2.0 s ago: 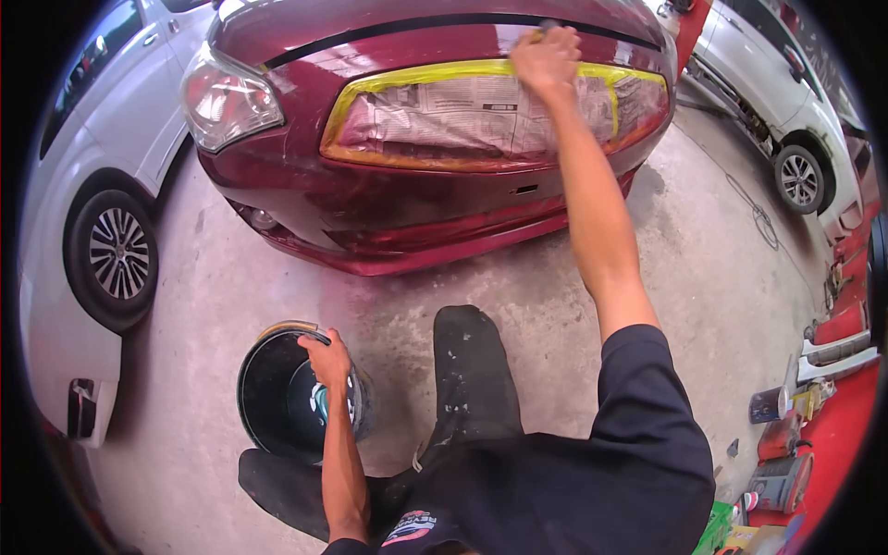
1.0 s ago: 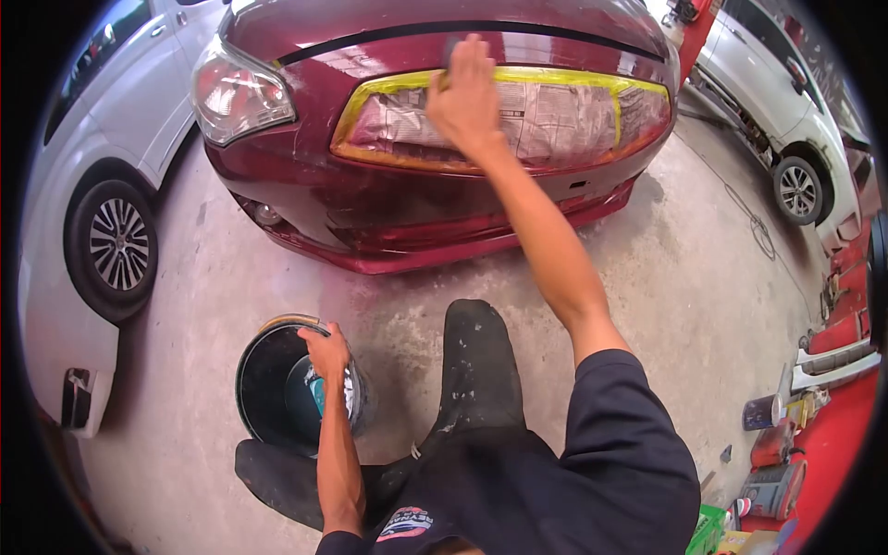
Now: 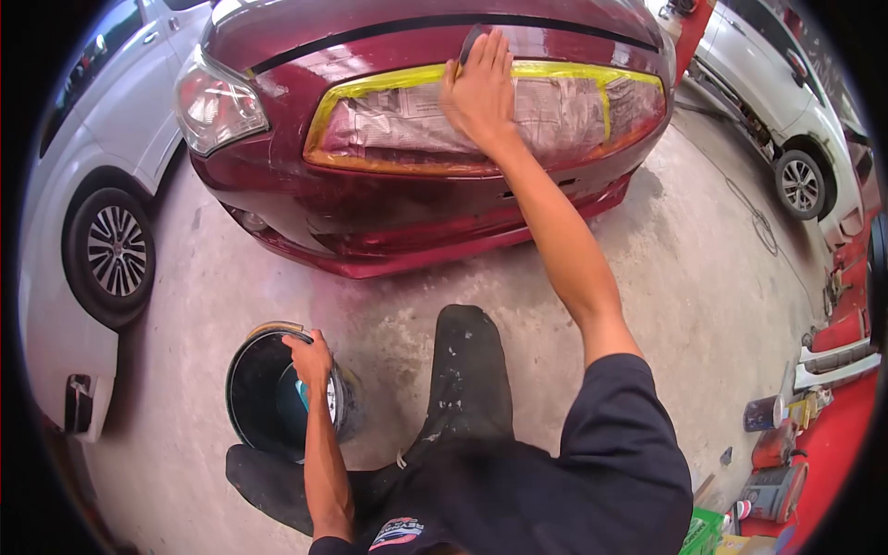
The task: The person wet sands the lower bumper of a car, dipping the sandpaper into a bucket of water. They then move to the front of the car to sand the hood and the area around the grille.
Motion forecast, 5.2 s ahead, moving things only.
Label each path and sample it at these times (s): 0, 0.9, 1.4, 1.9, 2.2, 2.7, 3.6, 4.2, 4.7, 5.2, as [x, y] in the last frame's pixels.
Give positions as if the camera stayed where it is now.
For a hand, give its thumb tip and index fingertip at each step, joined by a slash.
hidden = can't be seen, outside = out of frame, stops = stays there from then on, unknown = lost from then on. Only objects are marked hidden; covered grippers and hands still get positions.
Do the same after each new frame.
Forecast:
grey sandpaper wrapped around a yellow sanding pad: [473, 44] [553, 53] [463, 55] [544, 51] [550, 50] [483, 56] [581, 44] [557, 37] [539, 34] [479, 42]
right hand: [473, 48]/[505, 32] [530, 39]/[563, 35] [461, 64]/[493, 42] [520, 49]/[553, 44] [530, 51]/[559, 50] [474, 58]/[512, 42] [569, 40]/[593, 49] [536, 43]/[560, 46] [510, 36]/[532, 32] [455, 59]/[485, 37]

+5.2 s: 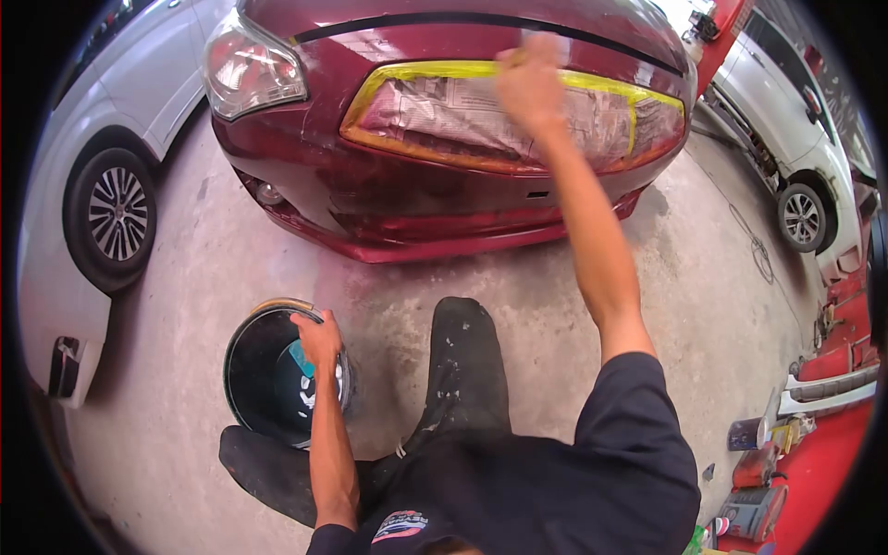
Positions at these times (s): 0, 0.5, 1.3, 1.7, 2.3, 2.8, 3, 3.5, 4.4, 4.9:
grey sandpaper wrapped around a yellow sanding pad: [527, 46] [545, 41] [597, 53] [591, 50] [532, 41] [599, 56] [542, 42] [616, 58] [531, 51] [599, 52]
right hand: [503, 58]/[533, 42] [531, 46]/[557, 40] [570, 42]/[598, 51] [562, 49]/[592, 52] [527, 50]/[551, 33] [579, 52]/[610, 52] [532, 49]/[562, 35] [592, 47]/[623, 53] [515, 60]/[549, 44] [575, 39]/[605, 48]

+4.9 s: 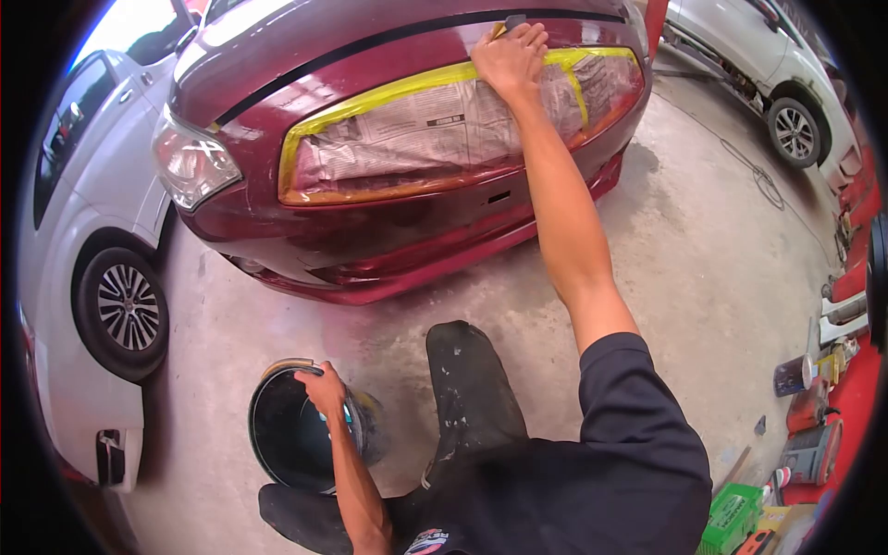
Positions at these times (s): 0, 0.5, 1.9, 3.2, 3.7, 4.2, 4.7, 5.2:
grey sandpaper wrapped around a yellow sanding pad: [509, 26] [441, 37] [406, 48] [331, 248] [286, 404] [252, 301] [235, 146] [301, 121]
left hand: [322, 363]/[302, 372] [323, 363]/[306, 373] [324, 364]/[307, 374] [307, 358]/[295, 364] [280, 408]/[294, 392] [363, 435]/[362, 438] [243, 144]/[239, 123] [299, 147]/[292, 98]
right hand: [476, 24]/[516, 20] [438, 37]/[484, 22] [399, 56]/[434, 40] [339, 242]/[350, 238] [290, 401]/[298, 398] [382, 362]/[380, 364] [448, 166]/[445, 161] [433, 189]/[431, 179]

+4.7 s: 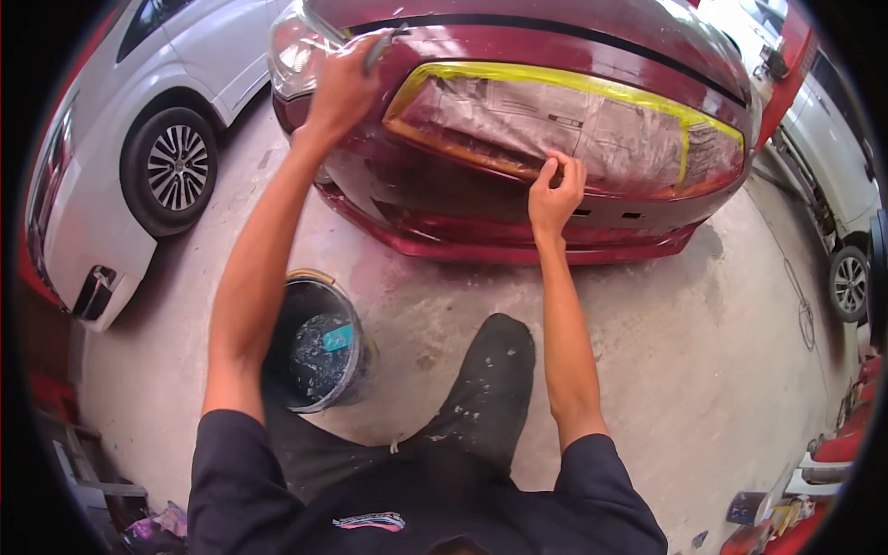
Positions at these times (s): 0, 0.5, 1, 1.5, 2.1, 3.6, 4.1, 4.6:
grey sandpaper wrapped around a yellow sanding pad: [372, 53] [437, 61] [497, 47] [511, 58] [468, 52] [477, 54] [464, 71] [501, 63]
left hand: [382, 54]/[384, 35] [424, 83]/[438, 38] [462, 67]/[500, 28] [478, 65]/[527, 37] [442, 65]/[480, 30] [462, 66]/[489, 33] [439, 76]/[483, 50] [476, 65]/[528, 47]
right hand: [552, 161]/[551, 156] [527, 176]/[529, 167] stops

